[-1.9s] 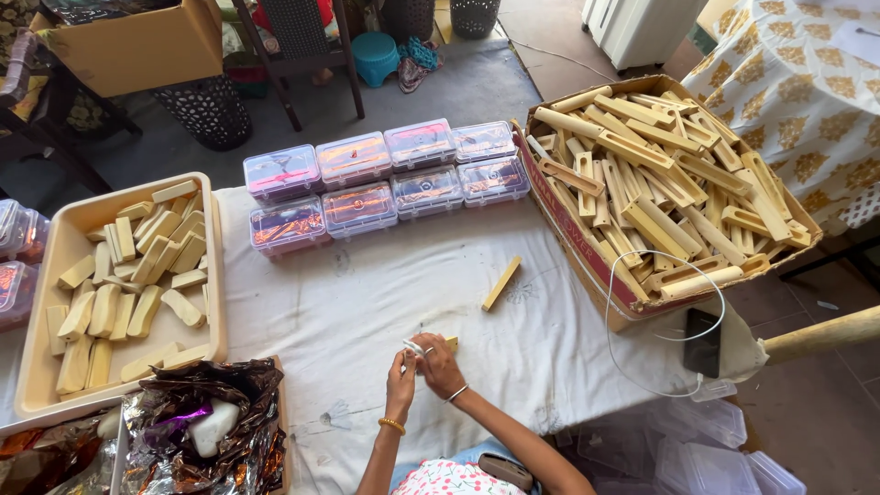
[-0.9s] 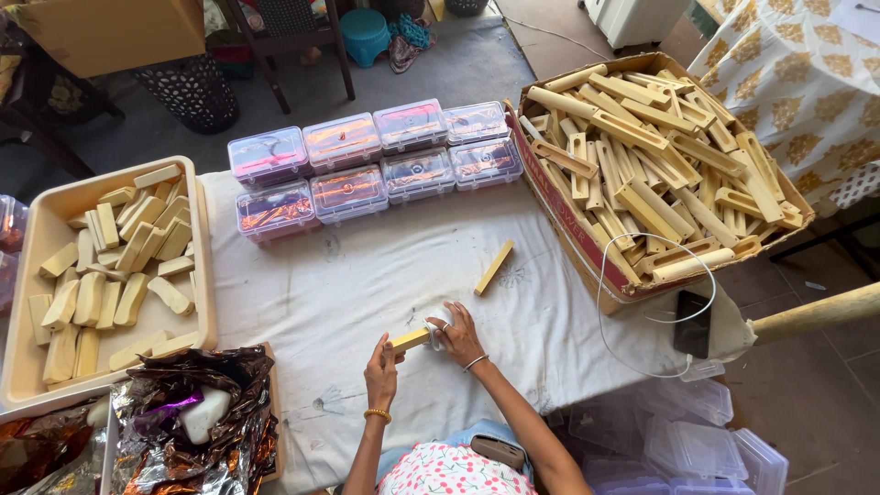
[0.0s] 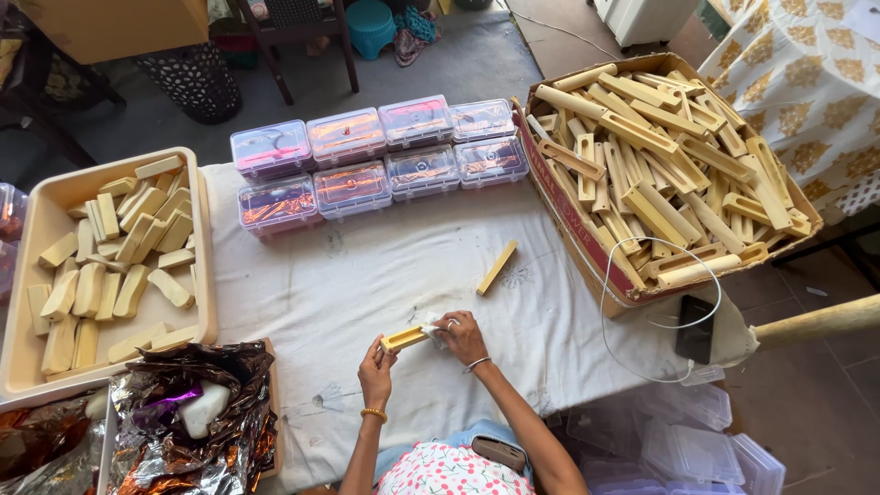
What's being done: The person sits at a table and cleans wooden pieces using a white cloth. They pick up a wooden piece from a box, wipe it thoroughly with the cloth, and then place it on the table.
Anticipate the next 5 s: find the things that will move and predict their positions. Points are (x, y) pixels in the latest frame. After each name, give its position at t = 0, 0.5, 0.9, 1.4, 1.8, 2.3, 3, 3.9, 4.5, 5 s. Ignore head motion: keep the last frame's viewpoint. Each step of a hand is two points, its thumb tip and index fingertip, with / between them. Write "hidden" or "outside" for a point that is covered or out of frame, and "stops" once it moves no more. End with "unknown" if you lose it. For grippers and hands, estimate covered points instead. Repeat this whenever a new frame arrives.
small white cloth: (432, 331) (413, 343) (426, 337) (422, 343) (410, 349) (425, 342) (439, 336) (431, 333) (410, 338) (407, 340)
right hand: (439, 332)/(434, 323) (416, 347)/(415, 334) (433, 339)/(431, 332) (424, 348)/(427, 335) (407, 351)/(406, 340) (424, 344)/(427, 334) (439, 332)/(440, 324) (435, 333)/(436, 329) (420, 339)/(409, 325) (416, 342)/(405, 329)

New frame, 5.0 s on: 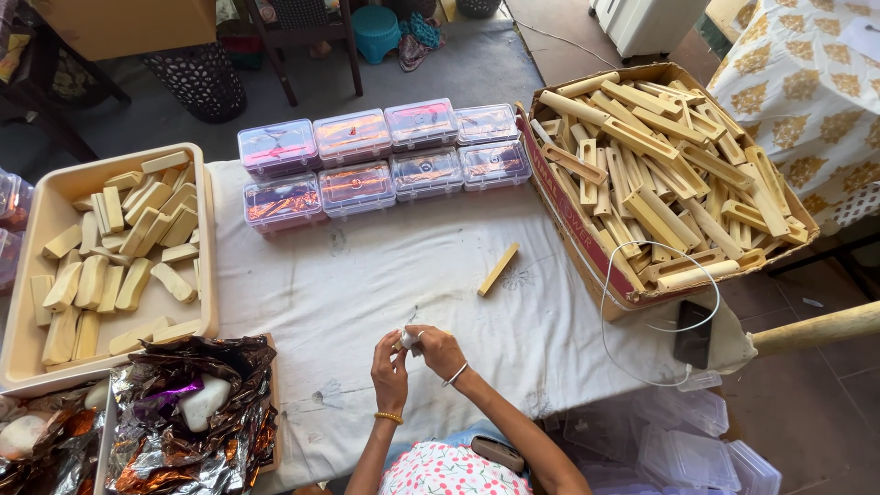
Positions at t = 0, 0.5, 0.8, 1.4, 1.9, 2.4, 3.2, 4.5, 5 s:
small white cloth: (410, 338) (436, 325) (394, 347) (406, 339) (434, 327) (406, 351) (407, 351) (435, 334) (401, 346)
right hand: (418, 341)/(408, 328) (444, 331)/(435, 315) (405, 349)/(393, 337) (415, 347)/(406, 328) (437, 331)/(432, 317) (406, 349)/(402, 337) (406, 356)/(406, 341) (438, 330)/(436, 321) (411, 348)/(399, 337)

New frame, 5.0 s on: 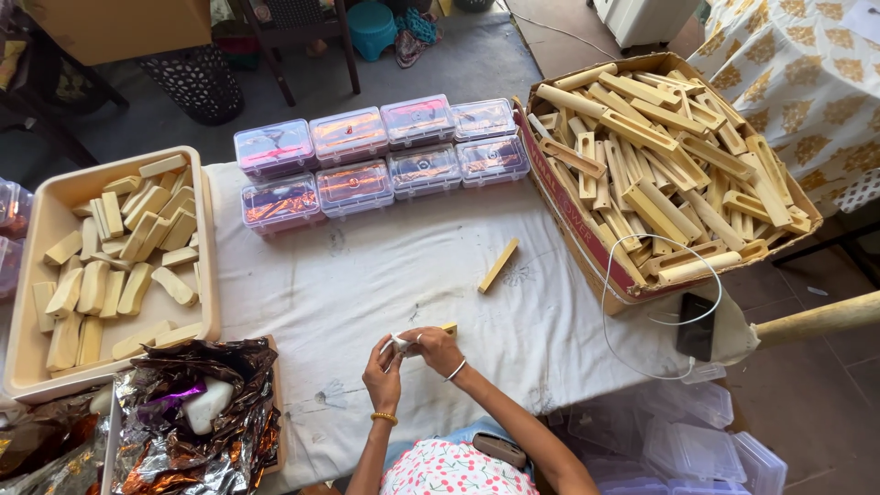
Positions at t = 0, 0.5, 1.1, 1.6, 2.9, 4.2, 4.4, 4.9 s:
slotted wooden piece: (425, 337) (416, 342) (419, 338) (417, 338) (425, 334) (405, 350) (403, 353) (419, 333)
small white cloth: (401, 344) (427, 332) (440, 323) (430, 331) (405, 343) (429, 341) (419, 348) (445, 312)
right hand: (411, 345)/(400, 335) (430, 333)/(424, 324) (446, 327)/(445, 318) (436, 333)/(428, 322) (407, 352)/(399, 332) (427, 351)/(423, 330) (413, 352)/(405, 335) (450, 310)/(446, 299)

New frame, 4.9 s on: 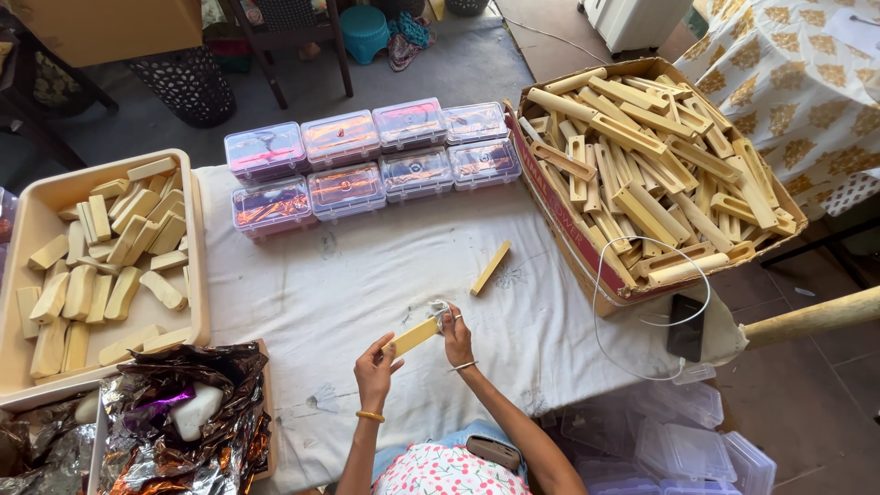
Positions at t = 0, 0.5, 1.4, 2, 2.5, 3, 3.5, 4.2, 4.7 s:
slotted wooden piece: (415, 336) (421, 339) (369, 330) (426, 348) (426, 354) (427, 357) (426, 347) (403, 347) (411, 349)
small white cloth: (441, 315) (440, 321) (403, 348) (442, 326) (444, 330) (448, 333) (446, 339) (437, 335) (431, 333)
left hand: (392, 344)/(391, 333) (407, 355)/(406, 337) (381, 345)/(387, 342) (426, 370)/(420, 349) (417, 369)/(415, 351) (414, 361)/(422, 357) (416, 363)/(415, 345) (399, 353)/(393, 342) (389, 353)/(395, 346)
right hand: (446, 312)/(442, 302) (452, 309)/(439, 313) (396, 359)/(394, 331) (440, 321)/(440, 314) (445, 314)/(435, 326) (450, 309)/(439, 324) (443, 313)/(436, 329) (408, 349)/(426, 318) (438, 341)/(426, 325)

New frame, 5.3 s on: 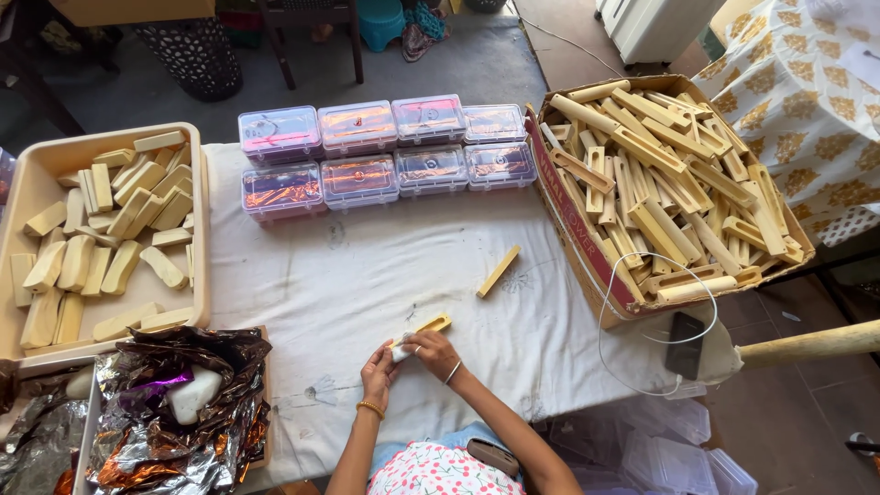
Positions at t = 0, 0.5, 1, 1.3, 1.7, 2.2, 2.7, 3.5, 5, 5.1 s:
small white cloth: (401, 351) (433, 325) (426, 329) (417, 337) (431, 321) (418, 333) (426, 319) (384, 337) (388, 335) (406, 326)
right hand: (412, 350)/(405, 346) (443, 327)/(436, 323) (430, 325)/(429, 328) (419, 331)/(418, 330) (434, 319)/(436, 317) (425, 337)/(413, 331) (429, 322)/(425, 315) (398, 365)/(379, 343) (403, 343)/(386, 334) (415, 327)/(403, 324)

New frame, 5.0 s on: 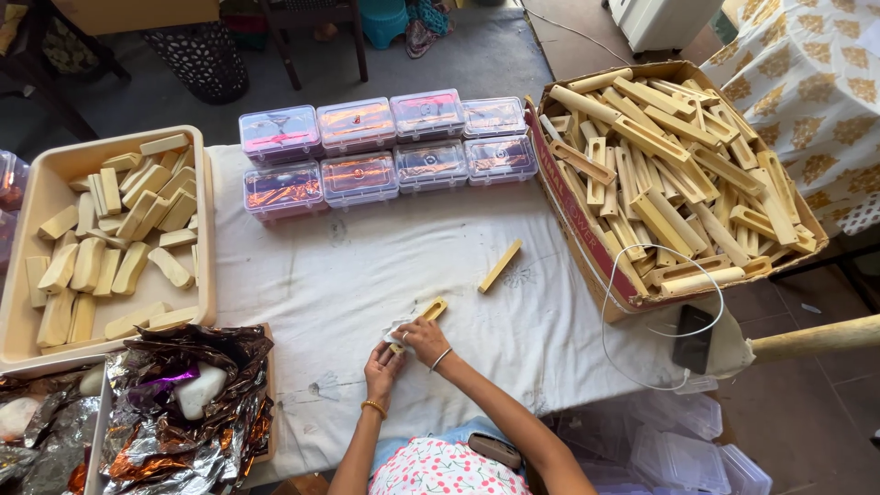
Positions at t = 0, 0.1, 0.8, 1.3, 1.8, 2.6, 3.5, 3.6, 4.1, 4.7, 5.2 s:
slotted wooden piece: (419, 323) (418, 327) (419, 323) (421, 323) (416, 331) (417, 330) (419, 332) (423, 333) (431, 338) (434, 332) (393, 316)
small white cloth: (395, 334) (412, 325) (397, 341) (390, 348) (427, 305) (414, 323) (442, 305) (449, 311) (455, 320) (457, 307) (396, 337)
left hand: (399, 353)/(390, 338) (404, 354)/(391, 336) (405, 354)/(390, 335) (404, 351)/(390, 333) (408, 354)/(398, 334) (397, 355)/(385, 340) (406, 346)/(406, 340) (407, 348)/(408, 341) (414, 355)/(412, 343) (418, 350)/(415, 340) (407, 350)/(419, 346)
right hand: (410, 342)/(392, 333) (421, 326)/(410, 323) (406, 339)/(399, 335) (397, 345)/(395, 340) (439, 309)/(428, 299) (416, 340)/(405, 314) (442, 315)/(438, 296) (445, 308)/(442, 294) (455, 300)/(456, 316) (470, 295)/(459, 300) (427, 315)/(407, 310)

